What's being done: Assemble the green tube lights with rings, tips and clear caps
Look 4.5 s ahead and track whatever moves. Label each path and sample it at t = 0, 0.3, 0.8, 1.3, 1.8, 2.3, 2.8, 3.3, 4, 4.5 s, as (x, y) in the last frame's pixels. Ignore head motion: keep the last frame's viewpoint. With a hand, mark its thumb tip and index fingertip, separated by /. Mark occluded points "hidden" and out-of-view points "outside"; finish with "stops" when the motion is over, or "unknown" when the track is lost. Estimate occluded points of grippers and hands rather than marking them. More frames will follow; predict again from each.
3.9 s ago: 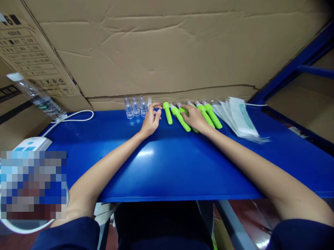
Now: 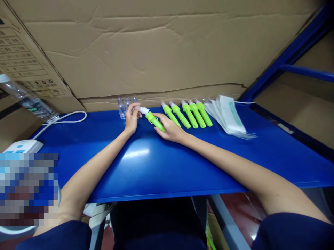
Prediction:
green tube light: (156, 123) (156, 123) (156, 123) (157, 122) (159, 125) (161, 129) (161, 130) (161, 130) (163, 126) (164, 121)
small white tip: (145, 111) (143, 112) (145, 112) (145, 110) (147, 110) (150, 110) (151, 111) (152, 111) (156, 108) (160, 107)
left hand: (140, 105)/(140, 105) (140, 105)/(140, 106) (145, 108)/(145, 107) (148, 110)/(148, 103) (150, 112)/(145, 105) (152, 114)/(150, 106) (153, 115)/(152, 105) (154, 117)/(153, 104) (155, 120)/(158, 111) (147, 116)/(151, 112)
right hand: (156, 128)/(150, 115) (156, 128)/(150, 115) (156, 129)/(150, 116) (157, 128)/(151, 115) (156, 130)/(151, 111) (157, 132)/(152, 109) (157, 131)/(153, 112) (158, 130)/(154, 113) (159, 127)/(158, 109) (159, 121)/(162, 108)

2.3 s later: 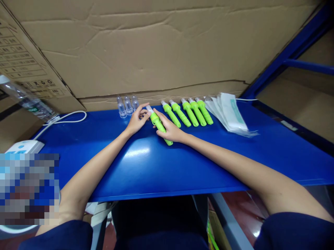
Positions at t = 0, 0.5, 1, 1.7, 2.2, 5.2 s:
green tube light: (161, 128) (161, 128) (162, 128) (163, 125) (165, 119) (160, 115)
small white tip: (149, 109) (151, 109) (152, 110) (155, 107) (159, 106) (156, 102)
left hand: (152, 113)/(150, 105) (153, 114)/(152, 104) (154, 116)/(153, 103) (155, 119)/(158, 109) (147, 115)/(150, 110) (137, 112)/(137, 99)
right hand: (157, 131)/(152, 108) (157, 130)/(152, 111) (158, 129)/(153, 111) (159, 126)/(158, 108) (159, 120)/(162, 107) (171, 95)/(171, 78)

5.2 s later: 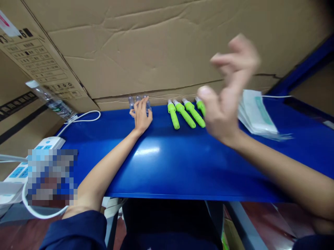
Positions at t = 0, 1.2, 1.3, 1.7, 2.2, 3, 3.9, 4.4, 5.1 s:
green tube light: (174, 115) (173, 121) (174, 121) (173, 121) (169, 121) (173, 115) (173, 112) stops
small white tip: (170, 102) (163, 109) (163, 109) (160, 109) (154, 112) hidden hidden hidden hidden
clear plastic cap: (148, 106) (148, 106) (148, 106) (149, 109) (148, 109) (156, 115) stops
left hand: (148, 111)/(149, 98) (157, 113)/(156, 105) (157, 113)/(156, 105) (151, 103)/(143, 103) (149, 102)/(142, 104) (163, 117)/(162, 109) stops
right hand: (187, 94)/(187, 76) (164, 117)/(165, 108) (165, 116)/(165, 109) (163, 116)/(162, 111) (161, 120)/(157, 113) (163, 119)/(164, 108) (176, 115)/(176, 106) (177, 114)/(177, 107) (180, 113)/(179, 109)

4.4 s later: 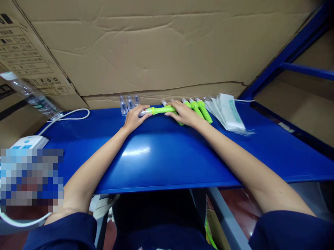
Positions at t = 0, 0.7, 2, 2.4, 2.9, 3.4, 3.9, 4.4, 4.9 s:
green tube light: (162, 110) (162, 110) (163, 112) (162, 112) (160, 111) (160, 114) (159, 114) (155, 118) (154, 116)
clear plastic cap: (145, 112) (146, 112) (148, 113) (148, 112) (145, 109) (146, 107) (149, 106) (149, 104) (151, 104)
right hand: (166, 113)/(166, 106) (169, 112)/(168, 108) (165, 113)/(166, 110) (164, 115)/(165, 111) (163, 116)/(163, 109) (160, 116)/(165, 115) (162, 120)/(163, 114) (159, 120)/(157, 116) (153, 129)/(152, 121)

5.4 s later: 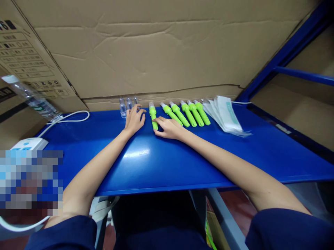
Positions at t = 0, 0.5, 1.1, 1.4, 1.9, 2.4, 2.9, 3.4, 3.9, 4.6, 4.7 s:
green tube light: (172, 115) (172, 115) (172, 115) (170, 114) (169, 115) (169, 117) (170, 121) (170, 121) (170, 116) (165, 116) (164, 117)
clear plastic cap: (130, 105) hidden hidden hidden hidden hidden hidden hidden hidden (140, 109) (140, 108)
left hand: (144, 114)/(146, 112) (138, 111)/(140, 105) (131, 111)/(130, 99) (133, 108)/(132, 101) (135, 107)/(134, 104) (137, 108)/(135, 104) (137, 108)/(135, 104) (136, 109)/(135, 104) (138, 107)/(135, 104) (137, 103)/(133, 102) (136, 102)/(132, 102)
right hand: (154, 130)/(153, 121) (155, 130)/(153, 122) (155, 130)/(153, 121) (167, 115)/(165, 109) (169, 115)/(171, 114) (166, 116)/(168, 111) (163, 117)/(168, 112) (162, 117)/(165, 110) (164, 114)/(164, 104) (163, 118)/(157, 108) (163, 119)/(156, 110)

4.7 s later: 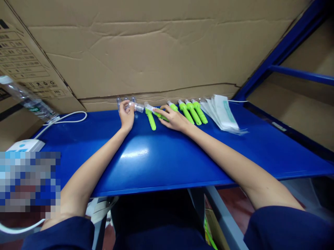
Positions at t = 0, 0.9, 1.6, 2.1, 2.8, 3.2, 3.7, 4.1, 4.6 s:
clear plastic cap: (138, 108) (147, 111) (146, 115) (148, 118) (145, 115) stops
left hand: (133, 102)/(129, 102) (147, 109)/(141, 106) (152, 118)/(149, 112) (155, 121)/(154, 112) (152, 119)/(150, 109) stops
right hand: (160, 119)/(153, 110) (157, 119)/(156, 110) (160, 114)/(159, 114) (158, 115)/(157, 112) (161, 114)/(160, 111) (160, 117)/(161, 114) (162, 116)/(162, 116) (160, 117)/(162, 117) (160, 120)/(160, 114)

